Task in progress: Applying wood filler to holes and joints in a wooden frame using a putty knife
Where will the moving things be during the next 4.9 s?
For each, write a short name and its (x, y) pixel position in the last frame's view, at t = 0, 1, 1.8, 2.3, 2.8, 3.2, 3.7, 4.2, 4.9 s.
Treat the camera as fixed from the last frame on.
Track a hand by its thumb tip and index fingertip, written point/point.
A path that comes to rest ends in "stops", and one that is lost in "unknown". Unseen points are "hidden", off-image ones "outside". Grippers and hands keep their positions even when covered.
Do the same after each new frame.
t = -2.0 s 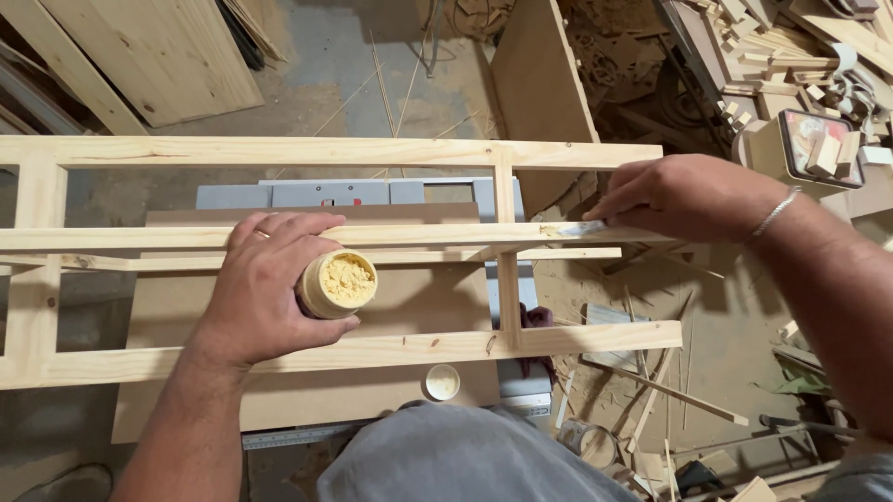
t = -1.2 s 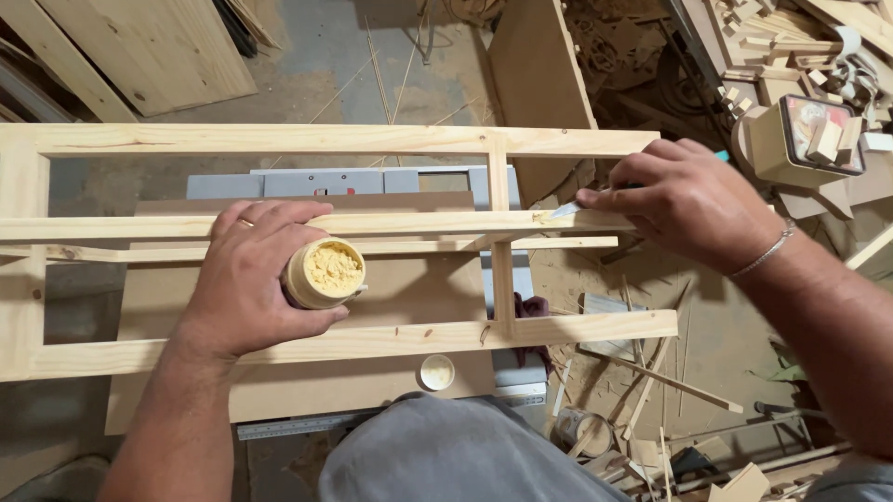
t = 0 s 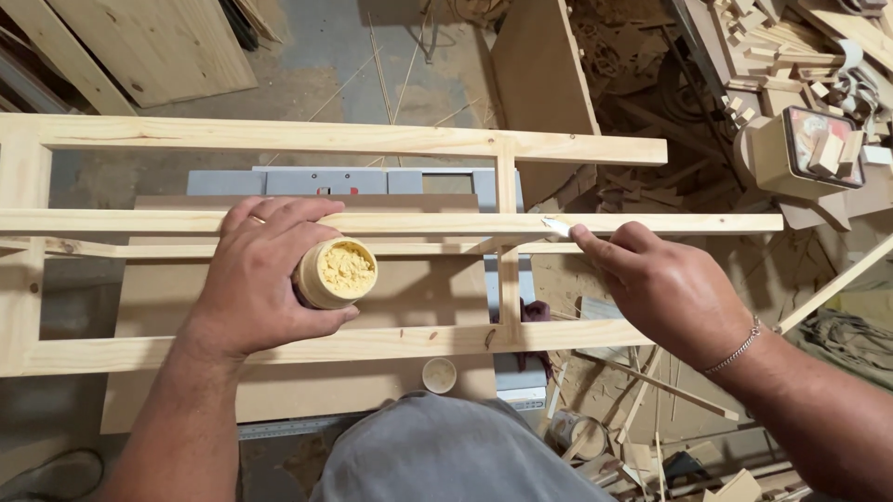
small metal putty knife: (569, 231) (570, 232) (586, 232) (572, 221) (577, 228) (572, 219) (567, 228) (577, 236) (386, 264)
right hand: (598, 268)/(575, 225) (610, 266)/(574, 229) (631, 255)/(588, 221) (597, 256)/(576, 217) (605, 264)/(579, 226) (610, 248)/(579, 212) (599, 253)/(572, 223) (637, 258)/(580, 226) (440, 286)/(401, 267)

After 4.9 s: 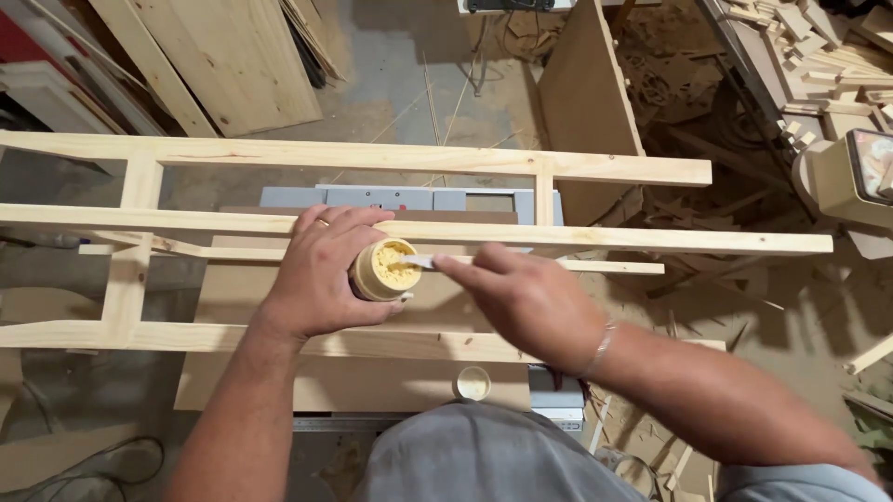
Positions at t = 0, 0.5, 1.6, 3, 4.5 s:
small metal putty knife: (430, 262) (518, 276) (623, 231) (605, 242) (620, 245)
right hand: (477, 284)/(443, 265) (566, 291)/(531, 274) (661, 249)/(623, 225) (632, 279)/(610, 236) (660, 261)/(625, 239)

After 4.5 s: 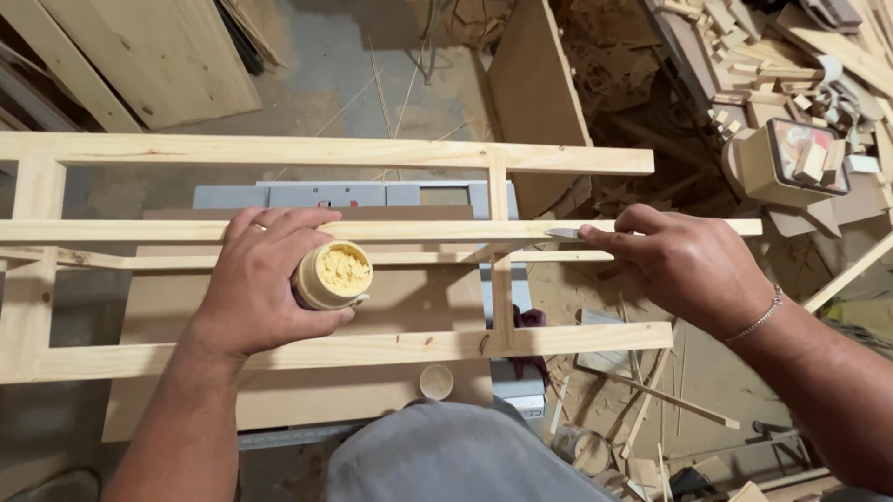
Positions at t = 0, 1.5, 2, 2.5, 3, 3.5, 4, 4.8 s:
small jar of yellow wood filler: (335, 275) (336, 271) (338, 272) (337, 272) (338, 271) (342, 267) (339, 237) outside
small metal putty knife: (575, 234) (590, 225) (579, 239) (603, 212) (573, 225) (501, 287) (443, 286) (498, 278)
left hand: (348, 318)/(336, 250) (350, 318)/(338, 247) (352, 318)/(341, 247) (351, 317)/(339, 245) (351, 317)/(339, 245) (351, 315)/(342, 241) (328, 285)/(338, 213) outside
right hand: (613, 248)/(580, 228) (626, 251)/(593, 224) (608, 256)/(576, 230) (639, 242)/(607, 208) (604, 271)/(575, 226) (542, 325)/(512, 292) (460, 321)/(440, 288) (502, 286)/(503, 282)

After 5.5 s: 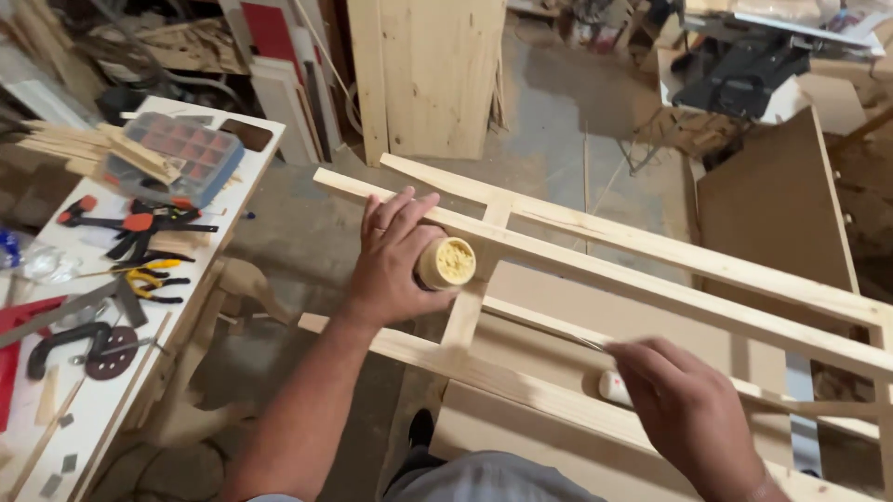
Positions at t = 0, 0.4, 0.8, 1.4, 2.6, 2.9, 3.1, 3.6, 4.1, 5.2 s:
small metal putty knife: (597, 346) (484, 267) (472, 271) (475, 282) (477, 287) (496, 283) (517, 233) stops
left hand: (458, 289)/(443, 241) (451, 282)/(436, 237) (451, 281)/(436, 235) (448, 286)/(433, 239) (451, 287)/(435, 238) (438, 278)/(438, 232) (438, 277)/(438, 231) (438, 277)/(437, 232) (443, 283)/(432, 239) (437, 277)/(433, 232)
right hand: (621, 367)/(609, 356) (509, 277)/(486, 270) (492, 274)/(474, 270) (499, 283)/(483, 277) (497, 289)/(481, 285) (514, 289)/(501, 275) (542, 255)/(529, 243) (548, 253)/(520, 243) (544, 246)/(522, 235) (549, 249)/(534, 244)

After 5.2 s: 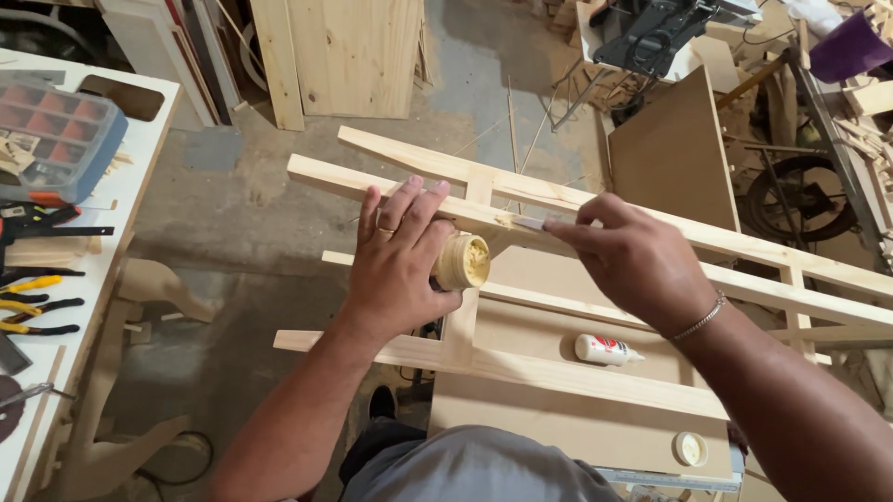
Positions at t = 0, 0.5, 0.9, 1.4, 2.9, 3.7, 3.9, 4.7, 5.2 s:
small metal putty knife: (539, 224) (521, 213) (541, 223) (548, 232) (526, 220) (536, 214) (530, 224) (535, 224) (503, 280)
right hand: (577, 239)/(559, 234) (559, 220)/(545, 218) (580, 230)/(550, 226) (585, 244)/(555, 233) (562, 240)/(545, 231) (570, 230)/(544, 218) (566, 239)/(547, 233) (570, 240)/(551, 234) (532, 290)/(512, 274)

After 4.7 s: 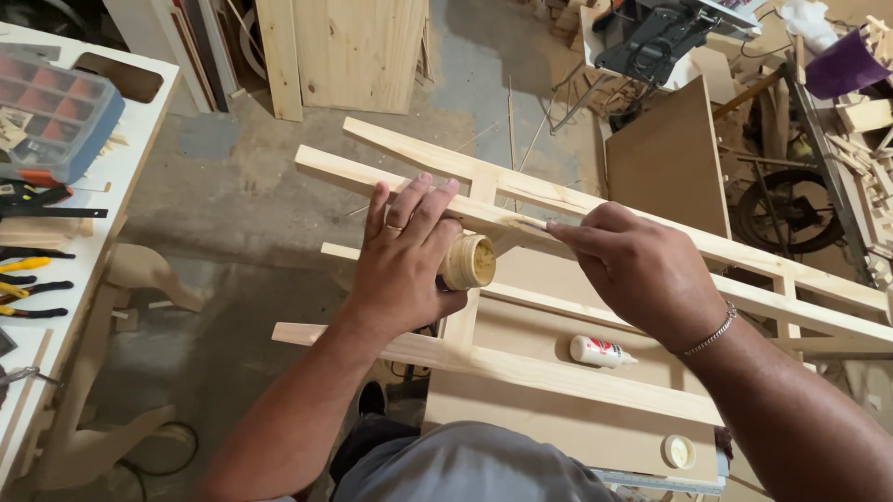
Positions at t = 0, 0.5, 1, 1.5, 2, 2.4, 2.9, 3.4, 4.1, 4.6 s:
small metal putty knife: (544, 224) (508, 279) (546, 252) (521, 216) (551, 236) (502, 269) (550, 230) (548, 233) (529, 230) (544, 221)
right hand: (579, 242)/(560, 235) (537, 290)/(517, 274) (574, 276)/(553, 258) (562, 224)/(538, 219) (586, 242)/(557, 234) (536, 294)/(512, 270) (585, 254)/(558, 234) (581, 257)/(552, 238) (564, 252)/(543, 239) (579, 241)/(559, 226)

